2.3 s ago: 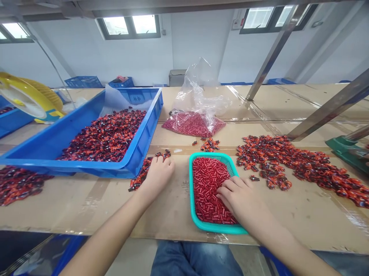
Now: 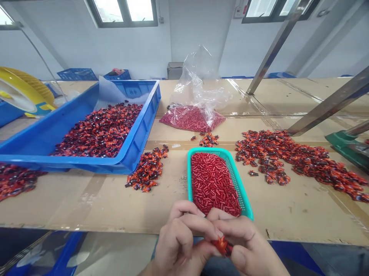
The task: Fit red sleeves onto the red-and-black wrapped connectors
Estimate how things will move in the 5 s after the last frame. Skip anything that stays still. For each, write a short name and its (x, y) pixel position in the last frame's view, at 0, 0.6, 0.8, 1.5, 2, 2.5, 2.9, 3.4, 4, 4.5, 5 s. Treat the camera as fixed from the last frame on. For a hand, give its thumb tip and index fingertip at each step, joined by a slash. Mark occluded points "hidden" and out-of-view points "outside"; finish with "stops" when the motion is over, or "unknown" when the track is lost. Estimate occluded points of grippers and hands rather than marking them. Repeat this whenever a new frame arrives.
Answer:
red-and-black wrapped connector: (222, 246) (269, 177) hidden hidden hidden hidden hidden hidden hidden hidden hidden
red-and-black wrapped connector: hidden hidden hidden (184, 187) (195, 209) (208, 224) (222, 239) (250, 188) (263, 179) stops
red-and-black wrapped connector: hidden hidden hidden hidden hidden hidden hidden hidden (174, 149) (184, 187) (193, 202)
left hand: (218, 246)/(196, 264) (174, 160)/(173, 156) (178, 157)/(177, 153) (180, 186)/(177, 183) (194, 218)/(189, 208) (204, 229)/(205, 246) (209, 246)/(220, 238) (189, 168)/(187, 165) (179, 149)/(181, 148) (185, 190)/(174, 191) (194, 206)/(186, 208)
right hand: (233, 264)/(212, 267) (265, 177)/(268, 177) (251, 179)/(248, 171) (217, 179)/(213, 179) (218, 193)/(217, 198) (212, 231)/(212, 229) (224, 251)/(213, 270) (249, 194)/(243, 185) (223, 186)/(216, 181) (219, 184)/(217, 190) (219, 190)/(213, 191)

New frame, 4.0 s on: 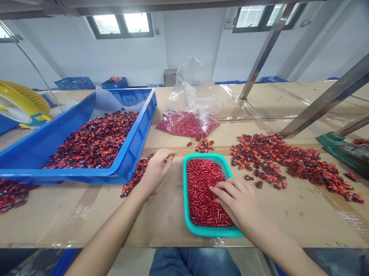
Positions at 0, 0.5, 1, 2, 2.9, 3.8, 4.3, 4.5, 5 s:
red-and-black wrapped connector: (170, 156) (179, 197) (188, 212) hidden hidden hidden hidden hidden hidden
red-and-black wrapped connector: hidden hidden hidden hidden (169, 170) (194, 229) (220, 263) (243, 188) hidden
red-and-black wrapped connector: hidden (157, 151) (157, 151) (157, 151) (157, 151) (157, 151) (157, 151) (157, 151) (167, 173)
left hand: (175, 156)/(177, 155) (180, 200)/(169, 202) (189, 216)/(180, 220) (207, 255)/(220, 243) (173, 171)/(172, 169) (194, 232)/(192, 249) unknown
right hand: (219, 193)/(212, 188) (216, 191)/(215, 197) (214, 199)/(208, 199) (217, 258)/(204, 247) (215, 193)/(209, 194) (200, 231)/(202, 233) (220, 269)/(209, 258) (239, 195)/(237, 187) (225, 190)/(218, 182)

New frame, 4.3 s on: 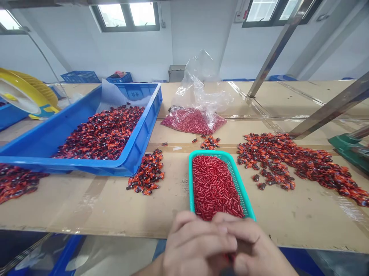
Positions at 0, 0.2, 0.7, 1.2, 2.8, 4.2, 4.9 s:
red-and-black wrapped connector: (229, 257) (250, 186) hidden hidden hidden hidden hidden
red-and-black wrapped connector: (164, 144) (164, 144) (175, 166) (188, 195) hidden (282, 191) (282, 191)
red-and-black wrapped connector: hidden hidden hidden hidden hidden (187, 200) (212, 233)
right hand: (232, 262)/(216, 252) (246, 193)/(243, 185) (231, 187)/(224, 179) (215, 187)/(214, 189) (229, 259)/(208, 244) (221, 194)/(216, 194) (213, 242)/(223, 239)

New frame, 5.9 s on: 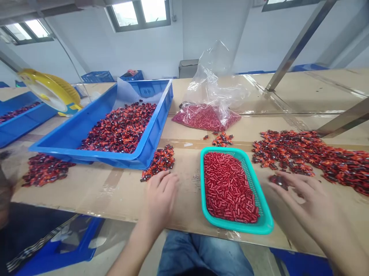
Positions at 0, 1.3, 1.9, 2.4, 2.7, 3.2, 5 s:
red-and-black wrapped connector: hidden (212, 219) (221, 233) (239, 258) (280, 185) hidden hidden
red-and-black wrapped connector: hidden hidden hidden hidden hidden (164, 188) (236, 271)
left hand: (177, 186)/(183, 181) (216, 227)/(204, 222) (220, 234)/(215, 249) (229, 260)/(235, 253) (165, 193)/(173, 191) (163, 191)/(165, 197) outside
right hand: (272, 186)/(270, 176) (236, 219)/(226, 216) (224, 243)/(226, 235) (241, 266)/(218, 257) (273, 190)/(274, 190) (238, 192)/(231, 184) outside

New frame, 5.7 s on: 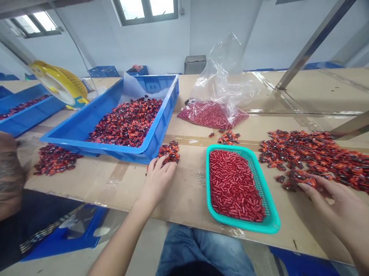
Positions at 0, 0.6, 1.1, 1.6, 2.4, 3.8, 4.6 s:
red-and-black wrapped connector: (308, 182) (335, 191) stops
red-and-black wrapped connector: hidden (187, 182) (202, 207) (223, 221) hidden hidden hidden
red-and-black wrapped connector: hidden hidden hidden hidden hidden (204, 207) (226, 227)
left hand: (170, 169)/(179, 167) (188, 186)/(180, 181) (199, 211)/(197, 209) (218, 218)/(205, 242) unknown
right hand: (300, 179)/(302, 180) (258, 187)/(250, 178) (237, 186)/(232, 185) (233, 230)/(231, 226) outside/(224, 255) (239, 195)/(236, 196) (236, 227)/(233, 229)

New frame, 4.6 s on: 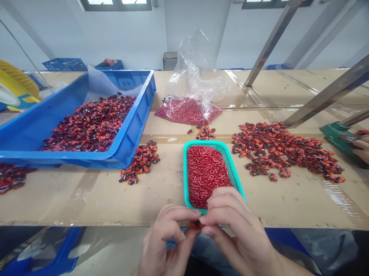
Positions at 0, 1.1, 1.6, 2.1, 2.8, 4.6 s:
red-and-black wrapped connector: (197, 225) (210, 250) (219, 249) hidden hidden hidden
red-and-black wrapped connector: hidden hidden hidden hidden (175, 208) (260, 181)
left hand: (191, 225)/(186, 245) (199, 242)/(207, 244) (211, 240)/(215, 241) (132, 185)/(139, 184) (175, 210)/(166, 210) (175, 191)/(179, 189)
right hand: (205, 223)/(202, 226) (204, 264)/(197, 238) (225, 248)/(204, 240) unknown

